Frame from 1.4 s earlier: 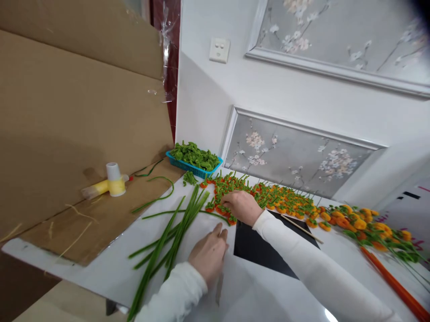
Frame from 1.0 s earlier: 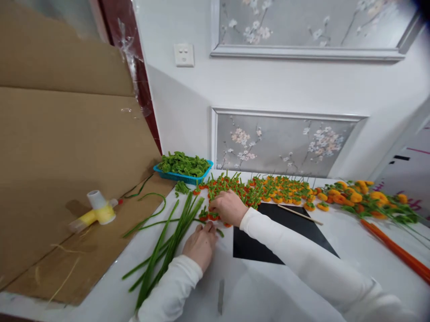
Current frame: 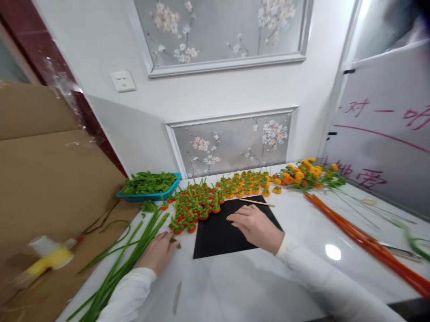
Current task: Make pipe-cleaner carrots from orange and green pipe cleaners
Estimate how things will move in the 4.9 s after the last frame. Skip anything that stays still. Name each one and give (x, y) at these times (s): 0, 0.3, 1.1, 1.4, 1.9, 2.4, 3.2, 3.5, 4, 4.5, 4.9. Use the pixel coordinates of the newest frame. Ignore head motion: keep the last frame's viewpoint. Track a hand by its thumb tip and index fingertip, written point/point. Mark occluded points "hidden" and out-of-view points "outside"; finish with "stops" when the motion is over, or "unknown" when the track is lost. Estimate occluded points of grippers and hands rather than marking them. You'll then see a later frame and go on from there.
pair of orange pipe cleaners: hidden hidden hidden hidden (343, 209) (337, 199) (294, 200) (234, 227) (238, 243) (244, 258) (220, 255)
left hand: (176, 240)/(177, 236) (201, 238)/(203, 233) (255, 223)/(254, 224) (241, 214)/(241, 215) (240, 216)/(241, 218) (246, 222)/(247, 225) (244, 221)/(246, 219) (208, 199)/(212, 195) (234, 215)/(233, 220) (238, 216)/(240, 220) (234, 214)/(233, 216)
right hand: (235, 221)/(227, 220) (244, 220)/(237, 221) (275, 200)/(271, 194) (345, 213)/(348, 208) (360, 215)/(350, 213) (345, 203)/(343, 206) (298, 204)/(293, 203) (236, 233)/(238, 237) (225, 210)/(232, 216) (234, 208)/(235, 213) (273, 189)/(270, 190)

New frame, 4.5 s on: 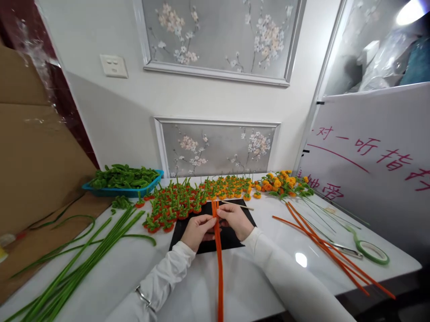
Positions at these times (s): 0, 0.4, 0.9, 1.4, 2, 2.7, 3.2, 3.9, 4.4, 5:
pair of orange pipe cleaners: (220, 259) (195, 257) (201, 254) (203, 259) (190, 273) (186, 281) (191, 259) (189, 259) (188, 257) (197, 238)
left hand: (219, 217)/(219, 221) (214, 215)/(213, 218) (215, 213)/(213, 213) (215, 218)/(213, 219) (212, 217)/(211, 218) (213, 216)/(212, 221) (218, 206)/(219, 209) (219, 212)/(219, 215) (217, 213)/(219, 218) (219, 206)/(220, 216)
right hand: (215, 209)/(216, 214) (254, 194)/(251, 195) (247, 198)/(249, 207) (211, 209)/(211, 215) (213, 217)/(213, 217) (213, 218)/(211, 214) (225, 209)/(215, 208) (225, 213)/(213, 203) (223, 210)/(217, 207) (223, 209)/(218, 209)

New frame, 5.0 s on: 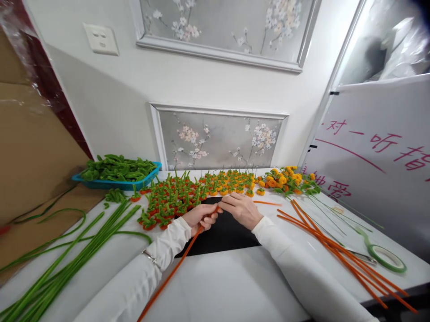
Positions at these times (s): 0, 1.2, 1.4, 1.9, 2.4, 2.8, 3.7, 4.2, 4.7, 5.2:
pair of orange pipe cleaners: (195, 238) (200, 230) (220, 208) (219, 204) (202, 228) (223, 204) (223, 205) (221, 208) (226, 206) (247, 203)
left hand: (220, 203)/(221, 214) (223, 211)/(221, 214) (225, 211)/(221, 214) (222, 203)/(223, 208) (223, 208)/(223, 213) (220, 208)/(225, 210) (220, 208)/(222, 209) (225, 203)/(225, 213) (223, 205)/(222, 208) (220, 210)/(220, 210)
right hand: (224, 207)/(219, 206) (226, 207)/(221, 208) (226, 206)/(223, 210) (227, 201)/(225, 209) (226, 200)/(224, 204) (229, 201)/(231, 210) (229, 204)/(229, 213) (226, 202)/(227, 206) (233, 205)/(233, 210) (254, 200)/(256, 205)

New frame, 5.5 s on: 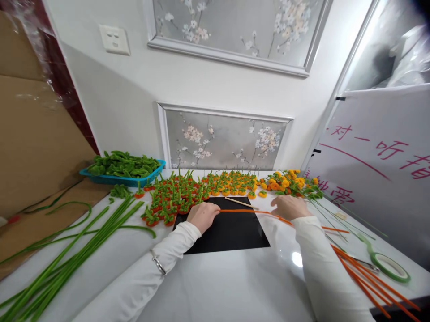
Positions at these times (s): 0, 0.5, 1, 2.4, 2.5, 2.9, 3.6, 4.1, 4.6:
pair of orange pipe cleaners: (262, 213) (271, 215) (276, 218) (274, 222) (274, 222) (271, 222) (275, 227) (273, 226) (273, 222)
thin wooden stick: (241, 203) (241, 203) (245, 200) (227, 208) (228, 209) (232, 210) (226, 202) stops
left hand: (219, 211)/(220, 213) (224, 206)/(226, 208) (238, 199)/(241, 203) (215, 200)/(223, 221) (218, 205)/(223, 222) (223, 217)/(222, 225) (218, 209)/(218, 212) (217, 210)/(218, 214) (215, 211)/(214, 216)
right hand: (272, 209)/(269, 206) (235, 214)/(234, 217) (232, 218)/(231, 219) (233, 208)/(226, 213) (233, 208)/(226, 213) (234, 211)/(224, 216) (226, 223)/(225, 227) (225, 226)/(227, 233) (230, 220)/(227, 225)

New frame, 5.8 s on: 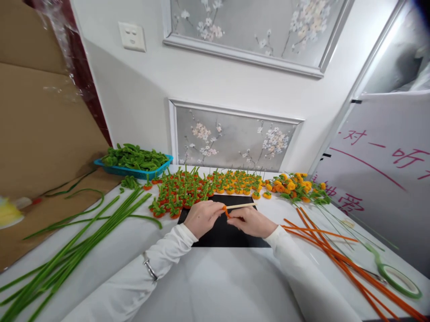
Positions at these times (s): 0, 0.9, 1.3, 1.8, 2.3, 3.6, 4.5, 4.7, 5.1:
pair of orange pipe cleaners: (284, 227) (288, 224) (283, 230) (274, 214) (289, 223) (287, 221) (276, 210) (271, 204) (269, 208)
thin wooden stick: (234, 207) (241, 220) (230, 203) (235, 212) (242, 221) (241, 219) (230, 204) (232, 208) (236, 215)
left hand: (222, 210)/(225, 211) (227, 216)/(229, 218) (218, 206)/(224, 204) (220, 213)/(224, 217) (227, 218)/(231, 218) (225, 217)/(230, 219) (220, 210)/(223, 216) (220, 211)/(225, 217) (226, 216)/(227, 220)
right hand: (230, 219)/(235, 228) (234, 208)/(236, 212) (229, 220)/(233, 228) (229, 212)/(226, 214) (236, 208)/(237, 214) (234, 207)/(235, 214) (234, 210)/(235, 212) (233, 207)/(232, 209) (231, 208)/(231, 210)

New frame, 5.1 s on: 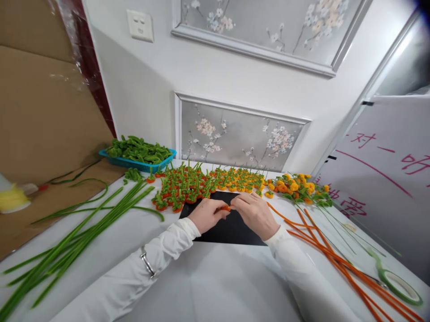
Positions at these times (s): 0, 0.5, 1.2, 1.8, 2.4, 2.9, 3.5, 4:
pair of orange pipe cleaners: (271, 207) (233, 215) (229, 211) (231, 210) (232, 210) (230, 210) (234, 217) (232, 211)
thin wooden stick: (238, 211) (243, 221) (232, 200) (241, 218) (233, 200) (238, 207) (245, 217) (234, 202)
left hand: (227, 212)/(229, 216) (229, 218)/(230, 221) (222, 204)/(229, 203) (227, 213)/(230, 216) (223, 206)/(230, 202) (226, 210)/(231, 208) (230, 218)/(236, 218) (222, 207)/(230, 205)
right hand: (233, 205)/(233, 207) (235, 206)/(236, 209) (235, 215)/(237, 220) (235, 202)/(236, 206) (236, 214)/(237, 220) (235, 207)/(232, 209) (238, 214)/(241, 222) (236, 217)/(242, 227)

